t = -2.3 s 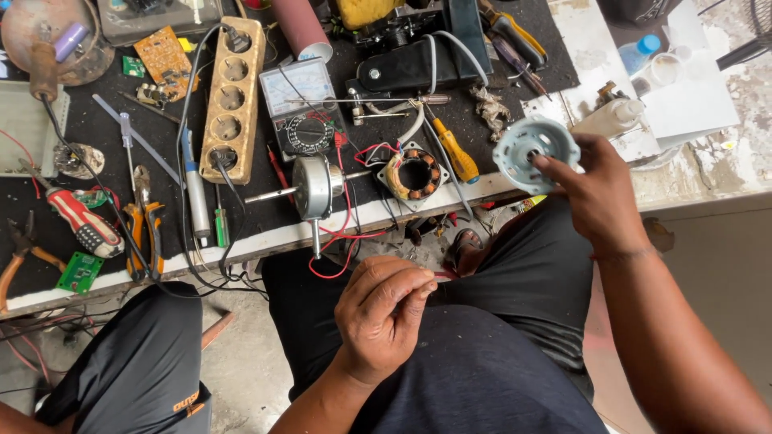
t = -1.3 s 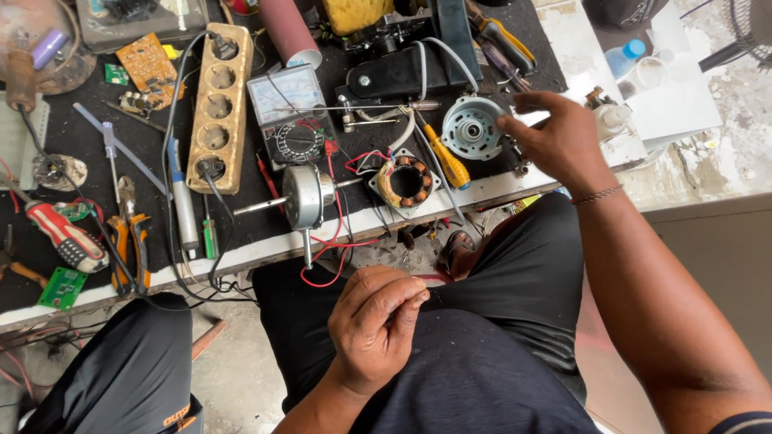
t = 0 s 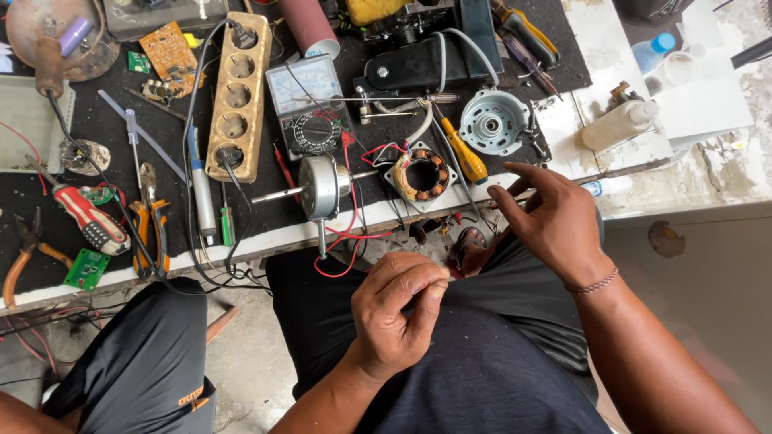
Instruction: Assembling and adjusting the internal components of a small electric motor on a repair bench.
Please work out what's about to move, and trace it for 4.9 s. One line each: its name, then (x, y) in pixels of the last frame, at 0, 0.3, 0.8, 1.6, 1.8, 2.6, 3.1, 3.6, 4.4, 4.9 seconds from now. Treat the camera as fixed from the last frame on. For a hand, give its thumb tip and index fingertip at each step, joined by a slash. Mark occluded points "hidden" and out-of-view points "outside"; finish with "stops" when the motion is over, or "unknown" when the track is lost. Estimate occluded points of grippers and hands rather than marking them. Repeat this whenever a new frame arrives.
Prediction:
left hand: (438, 280)/(447, 277) (425, 279)/(446, 280) (447, 274)/(442, 258) (465, 308)/(450, 303) (460, 305)/(448, 301) (462, 305)/(449, 301) (466, 305)/(447, 303) (466, 304)/(453, 298) (446, 272)/(446, 267) (454, 278)/(443, 250)
right hand: (493, 192)/(502, 169) (509, 194)/(519, 171) (521, 206)/(527, 189) (469, 336)/(464, 313) (466, 333)/(467, 315) (475, 327)/(476, 312) (474, 327)/(485, 320) (475, 327)/(481, 310) (517, 206)/(534, 209) (514, 117)/(529, 112)

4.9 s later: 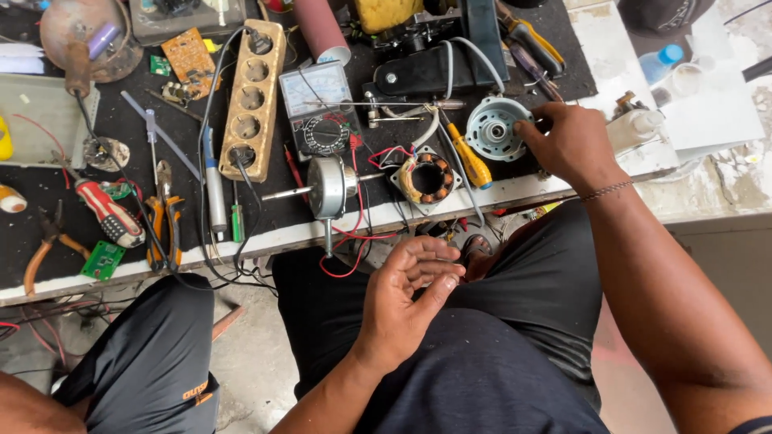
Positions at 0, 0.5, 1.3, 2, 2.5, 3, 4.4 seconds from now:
pale blue metal motor end cover: (499, 129) (520, 127) (464, 256) (476, 267) (465, 272) (455, 268) (420, 288)
left hand: (455, 277)/(445, 249) (450, 283)/(444, 226) (456, 283)/(456, 224) (464, 294)/(466, 216) (458, 267)/(461, 239) (449, 259)/(459, 234) (422, 290)/(415, 255)
right hand: (519, 124)/(533, 119) (544, 120)/(548, 120) (502, 272)/(512, 218) (471, 284)/(473, 252) (466, 286)/(466, 254) (485, 260)/(478, 217) (543, 158)/(546, 147)

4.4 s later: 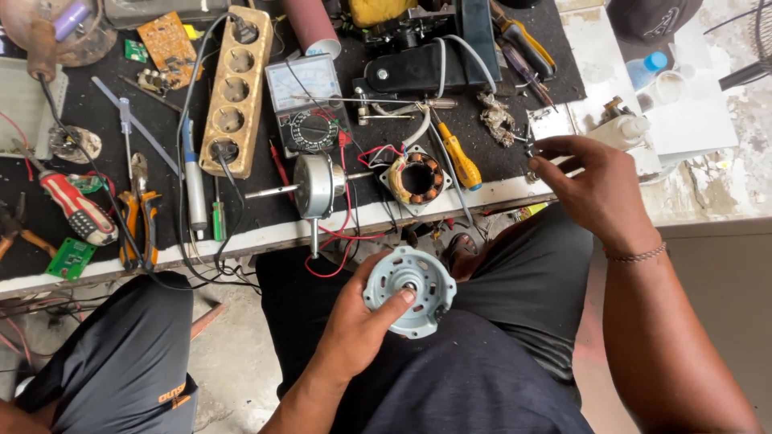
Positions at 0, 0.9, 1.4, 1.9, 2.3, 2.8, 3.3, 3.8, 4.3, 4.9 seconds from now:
pale blue metal motor end cover: (409, 292) (399, 286) (398, 280) (402, 272) (413, 259) (411, 260) stops
long screwdriver with clear amber handle: (397, 101) (364, 97) (410, 83) (492, 171) (582, 269) (556, 348) (501, 374) (533, 355) (547, 337) (555, 332)
left hand: (411, 293)/(404, 256) (396, 290)/(393, 255) (396, 286)/(390, 246) (401, 281)/(391, 243) (402, 264)/(401, 234) (403, 266)/(396, 232) (397, 265)/(385, 231) stops
right hand: (533, 161)/(536, 149) (379, 99)/(378, 95) (408, 45)/(411, 32) (640, 78)/(637, 23) (552, 273)/(542, 257) (501, 326)/(489, 305) (460, 329)/(443, 315) (472, 321)/(455, 307) (475, 311)/(463, 298) (481, 310)/(468, 297)

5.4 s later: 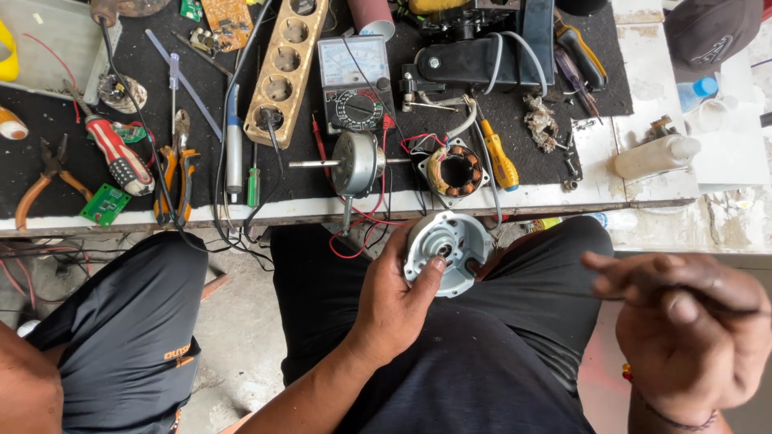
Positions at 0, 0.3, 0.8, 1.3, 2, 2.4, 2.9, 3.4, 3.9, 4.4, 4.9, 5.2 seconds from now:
pale blue metal motor end cover: (448, 253) (469, 273) (465, 278) (463, 278) (463, 273) (461, 270) (464, 264) (464, 261) (449, 272) (434, 265) (447, 264) (484, 266)
long screwdriver with clear amber handle: (712, 299) (531, 227) (502, 235) (501, 235) (498, 234) (499, 234) (496, 222) (507, 216) (596, 112) (561, 98) (561, 85) (561, 85)
left hand: (438, 258)/(433, 220) (461, 278)/(461, 225) (462, 277)/(474, 245) (464, 272)/(474, 245) (462, 268)/(475, 238) (462, 266)/(472, 232) (459, 255)/(463, 225) (459, 255)/(459, 225) (444, 262)/(449, 236) (430, 255)/(437, 228) (440, 255)/(439, 232) (478, 258)/(481, 221)
right hand: (670, 311)/(666, 271) (500, 268)/(501, 231) (472, 278)/(474, 262) (471, 273)/(485, 262) (469, 269)/(482, 260) (468, 261)/(478, 253) (465, 258)/(465, 238) (476, 246)/(479, 223) (588, 88)/(584, 80) (561, 63)/(552, 51) (504, 237)/(495, 203) (490, 273)/(487, 236)

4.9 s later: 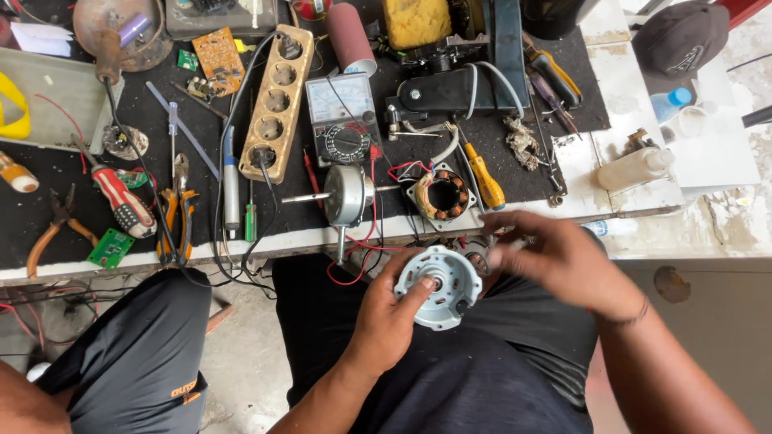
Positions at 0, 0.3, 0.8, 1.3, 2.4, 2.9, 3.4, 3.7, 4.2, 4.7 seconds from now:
pale blue metal motor end cover: (438, 287) (473, 289) (538, 245) (574, 194) (545, 137) (529, 148) (551, 188) (543, 187) (528, 188) (539, 187)
yellow-handled screwdriver: (481, 170) (481, 170) (481, 170) (481, 170) (493, 186) (561, 207) (581, 182) (563, 187) stops
left hand: (430, 278)/(429, 256) (466, 280)/(467, 244) (523, 233)/(521, 202) (541, 235)/(555, 201) (489, 143)/(505, 138) (480, 157)/(502, 152) (513, 191)/(536, 187) (514, 183)/(523, 187) (501, 193)/(501, 194) (512, 186)/(506, 196)
right hand: (489, 258)/(480, 225) (480, 294)/(475, 257) (534, 245)/(535, 228) (559, 202)/(570, 197) (487, 201)/(498, 175) (579, 240)/(569, 223) (544, 197)/(557, 207) (528, 211)/(544, 214) stops

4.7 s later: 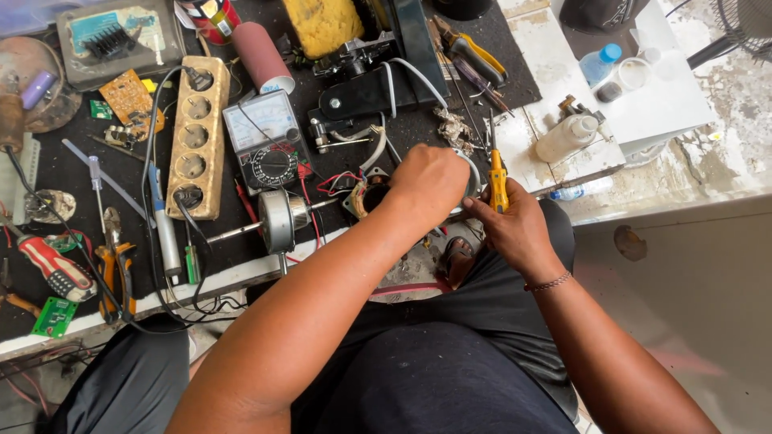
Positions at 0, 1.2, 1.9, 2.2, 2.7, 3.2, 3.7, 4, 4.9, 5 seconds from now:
pale blue metal motor end cover: (466, 181) (460, 178) (458, 179) (464, 182) (425, 198) stops
yellow-handled screwdriver: (497, 174) (514, 189) (542, 200) (543, 198) (463, 225) (489, 256) (472, 266) (458, 295) (448, 274) (458, 282)
left hand: (453, 178)/(450, 189) (425, 176)/(436, 189) (425, 182)/(435, 199) (474, 183)/(468, 173) (453, 185)/(461, 179) (386, 223)/(410, 201) (401, 268)/(427, 237) (426, 294)/(455, 234) (415, 242)/(426, 250) (424, 244)/(433, 254)
right hand: (466, 201)/(482, 201) (521, 203)/(515, 184) (545, 216)/(546, 190) (541, 214)/(545, 187) (486, 245)/(470, 226) (509, 265)/(496, 242) (494, 281)/(486, 240) (481, 307)/(468, 268) (483, 286)/(462, 269) (486, 287)/(461, 276)

